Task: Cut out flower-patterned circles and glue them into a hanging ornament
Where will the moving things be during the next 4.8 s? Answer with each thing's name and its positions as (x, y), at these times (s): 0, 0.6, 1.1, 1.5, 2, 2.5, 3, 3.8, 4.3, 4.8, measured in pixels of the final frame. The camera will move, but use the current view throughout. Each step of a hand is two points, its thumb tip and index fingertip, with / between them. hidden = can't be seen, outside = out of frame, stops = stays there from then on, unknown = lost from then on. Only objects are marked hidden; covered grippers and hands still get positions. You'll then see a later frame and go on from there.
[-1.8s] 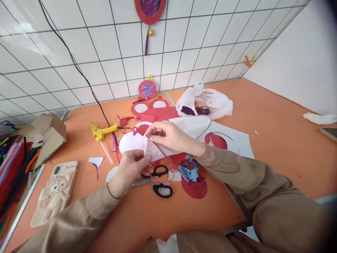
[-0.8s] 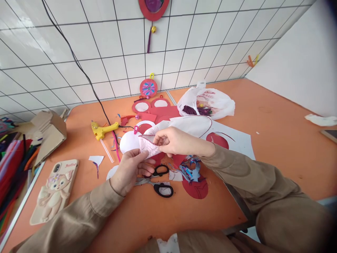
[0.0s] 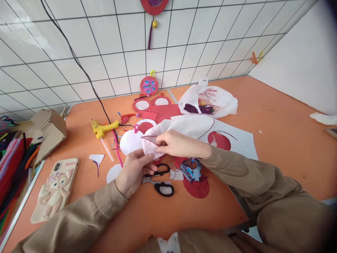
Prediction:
pale pink flower-patterned fabric: (171, 128) (169, 134) (171, 139) (175, 130) (178, 124) (177, 122) (171, 127) (169, 127) (174, 130) (175, 130)
left hand: (157, 154)/(155, 154) (157, 152)/(150, 158) (149, 145)/(143, 146) (156, 133)/(153, 136) (163, 121)/(155, 126) (167, 120)/(161, 124) (163, 109)/(155, 118) (159, 114)/(152, 114) (162, 131)/(158, 134) (151, 130)/(152, 135)
right hand: (155, 149)/(167, 149) (155, 138)/(148, 134) (155, 134)/(155, 135) (169, 107)/(173, 112) (175, 100)/(179, 104) (177, 98)/(177, 95) (166, 121)/(175, 123) (164, 119)/(177, 122) (164, 115)/(166, 111) (169, 118)/(164, 105)

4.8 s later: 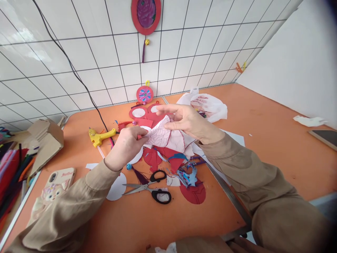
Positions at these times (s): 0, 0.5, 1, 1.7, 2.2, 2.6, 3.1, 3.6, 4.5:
pale pink flower-patterned fabric: (168, 137) (170, 140) (170, 142) (164, 140) (164, 138) (164, 138) (165, 154) (168, 139) (177, 126)
left hand: (147, 137)/(148, 142) (155, 139)/(156, 139) (156, 140)/(152, 150) (150, 155)/(158, 167) (153, 155)/(157, 164) (161, 170)/(161, 162) (160, 175)/(158, 167) (160, 175)/(159, 166) (161, 110)/(157, 117)
right hand: (162, 126)/(157, 115) (162, 126)/(155, 110) (159, 135)/(161, 129) (161, 168)/(161, 173) (156, 162)/(165, 157) (154, 159)/(160, 161) (152, 147)/(152, 149) (145, 155)/(139, 159) (169, 99)/(174, 104)

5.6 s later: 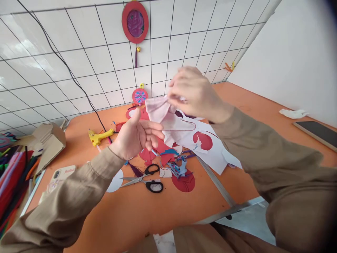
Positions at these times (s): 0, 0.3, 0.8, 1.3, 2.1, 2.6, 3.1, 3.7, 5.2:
pale pink flower-patterned fabric: (170, 121) (167, 138) (169, 157) (164, 156) (160, 140) stops
black-handled scissors: (143, 179) (143, 179) (143, 179) (143, 179) (143, 179) (146, 180) (161, 186) (173, 180) (160, 169)
left hand: (140, 106)/(160, 130) (155, 151)/(166, 166) (169, 173)/(166, 178) (165, 167)/(163, 166) (152, 149)/(152, 151) (153, 149)/(153, 147) (155, 151)/(153, 149) (156, 153)/(154, 152) (153, 152)/(153, 150)
right hand: (168, 98)/(169, 105) (167, 157)/(172, 164) (159, 145)/(153, 148) unknown

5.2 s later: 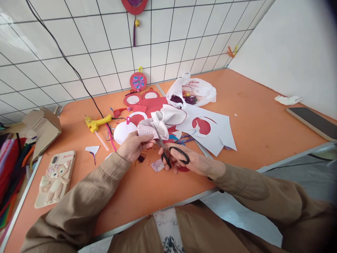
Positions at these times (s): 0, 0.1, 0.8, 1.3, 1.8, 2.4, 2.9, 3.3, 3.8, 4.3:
left hand: (152, 136)/(153, 134) (152, 136)/(153, 134) (153, 136)/(153, 134) (153, 136)/(152, 134) (154, 137)/(155, 137) (156, 140)/(156, 140) (155, 139)/(155, 139) (155, 139)/(155, 139) (157, 138)/(154, 140) (159, 139)/(155, 140)
right hand: (168, 149)/(162, 156) (168, 148)/(162, 156) (166, 145)/(163, 153) (164, 148)/(164, 155) (161, 153)/(163, 155) (166, 145)/(163, 154) (166, 148)/(163, 154) (165, 147)/(163, 155) (164, 149)/(163, 156) (167, 146)/(164, 154)

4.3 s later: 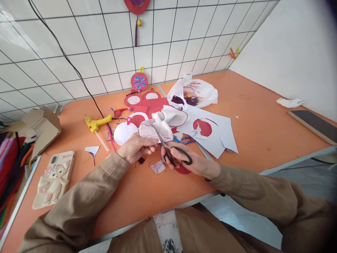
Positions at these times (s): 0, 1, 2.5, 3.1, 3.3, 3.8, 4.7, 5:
left hand: (160, 141)/(156, 141) (160, 141)/(156, 141) (160, 139)/(155, 142) (159, 140)/(153, 142) (160, 139)/(153, 142) (157, 138)/(151, 141) (146, 128)/(150, 129) (147, 121)/(152, 123)
right hand: (168, 148)/(164, 156) (165, 151)/(164, 156) (170, 147)/(166, 155) (169, 146)/(165, 154) (171, 142)/(165, 152) (171, 144)/(167, 153) (173, 139)/(163, 154) (181, 137)/(168, 154)

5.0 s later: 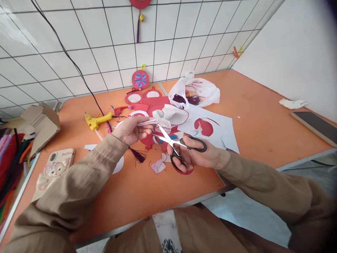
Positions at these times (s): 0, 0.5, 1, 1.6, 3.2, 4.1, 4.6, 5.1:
pale pink flower-patterned fabric: (164, 118) (162, 121) (160, 126) (160, 127) (163, 126) (157, 136) (158, 123) (158, 125)
black-handled scissors: (171, 141) (166, 141) (169, 152) (193, 132) (172, 109) (174, 136) (181, 152) (172, 155)
left hand: (148, 120)/(153, 121) (149, 127)/(151, 131) (148, 141)/(152, 145) (153, 136)/(154, 138) (162, 125)/(155, 122) (156, 151)/(158, 155) (145, 131)/(152, 134) (145, 135)/(151, 140)
right hand: (183, 136)/(169, 154) (175, 135)/(162, 151) (175, 151)/(166, 163) (189, 153)/(185, 146) (165, 125)/(164, 114) (164, 152)/(162, 140) (196, 156)/(172, 168) (181, 158)/(164, 172)

